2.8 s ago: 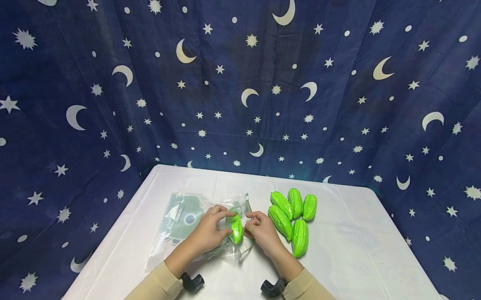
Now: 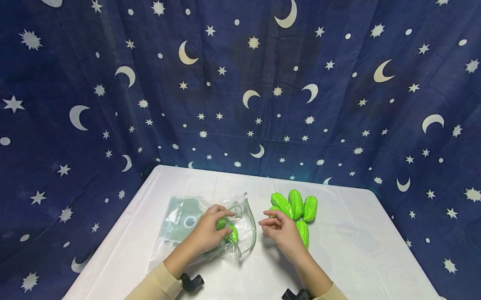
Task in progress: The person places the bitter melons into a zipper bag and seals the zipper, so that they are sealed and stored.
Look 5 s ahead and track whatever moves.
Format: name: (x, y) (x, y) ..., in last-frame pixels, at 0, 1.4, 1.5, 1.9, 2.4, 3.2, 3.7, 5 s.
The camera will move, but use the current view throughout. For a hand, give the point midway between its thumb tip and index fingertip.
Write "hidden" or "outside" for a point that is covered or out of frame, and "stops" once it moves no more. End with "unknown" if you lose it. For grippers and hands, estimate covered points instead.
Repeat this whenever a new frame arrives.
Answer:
right hand: (264, 221) (297, 219) (299, 219) (306, 222) (311, 225) (310, 227) (308, 229) (306, 233)

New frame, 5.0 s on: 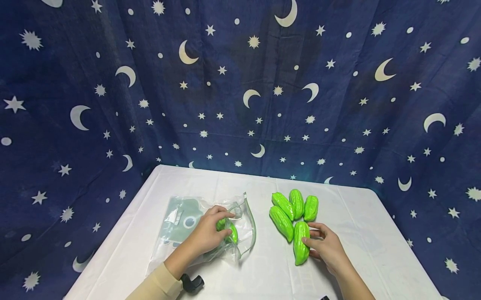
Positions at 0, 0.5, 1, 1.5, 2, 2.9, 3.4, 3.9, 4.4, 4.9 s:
green bitter melon: (301, 242) (301, 241) (299, 239) (291, 239) (278, 237) (259, 230) (254, 226) (248, 227) (244, 227) (240, 230)
right hand: (307, 232) (307, 230) (305, 228) (297, 227) (283, 226) (264, 220) (258, 216) (252, 217) (249, 219) (247, 222)

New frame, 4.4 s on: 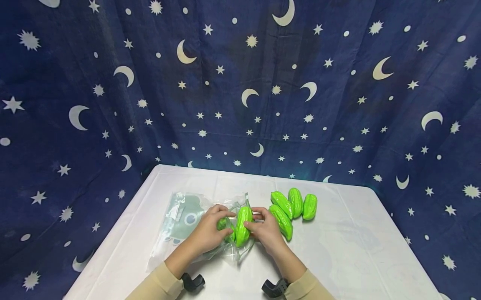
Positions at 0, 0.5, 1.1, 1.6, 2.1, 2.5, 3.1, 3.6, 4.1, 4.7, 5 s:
green bitter melon: (243, 226) (240, 229) (238, 229) (235, 230) (231, 230) stops
right hand: (248, 218) (246, 221) (247, 226) (244, 228) (243, 229) (241, 230) (245, 227) (250, 225) (258, 222) (271, 219) (280, 216)

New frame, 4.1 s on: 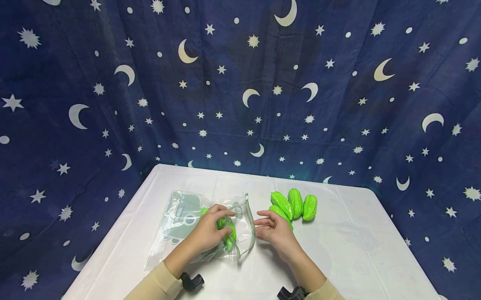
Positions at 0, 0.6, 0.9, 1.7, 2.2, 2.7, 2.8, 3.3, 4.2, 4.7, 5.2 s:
green bitter melon: (281, 218) (281, 218) (281, 218) (281, 218) (281, 218) (280, 223) (280, 222) (279, 224) (269, 224) (261, 224) (253, 224)
right hand: (259, 223) (271, 219) (281, 217) (293, 217) (292, 219) (290, 220) (290, 220) (289, 223) (277, 223) (269, 223) (261, 224)

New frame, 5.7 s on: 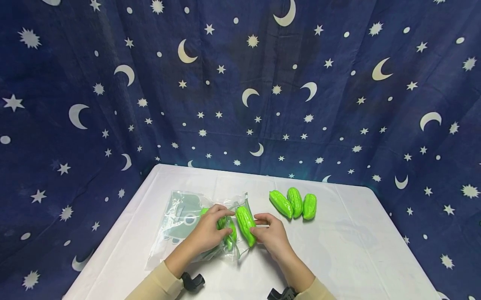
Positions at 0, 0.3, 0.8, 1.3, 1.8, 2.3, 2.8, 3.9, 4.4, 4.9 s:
green bitter melon: (246, 225) (243, 226) (241, 227) (237, 227) (234, 227) (224, 229) stops
right hand: (252, 224) (249, 225) (249, 224) (250, 225) (248, 227) (241, 231) (243, 229) (255, 223) (263, 221) (274, 217)

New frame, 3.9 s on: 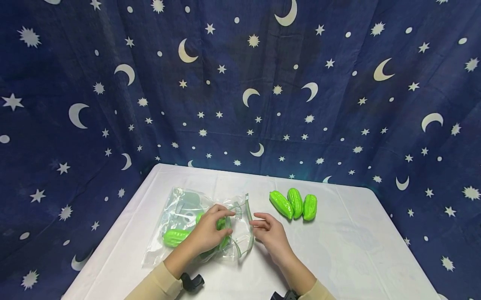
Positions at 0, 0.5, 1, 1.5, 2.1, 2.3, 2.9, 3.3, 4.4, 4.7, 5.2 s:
right hand: (255, 223) (263, 221) (274, 218) (285, 216) (300, 213) (304, 212) (317, 209) (321, 208) (322, 202) stops

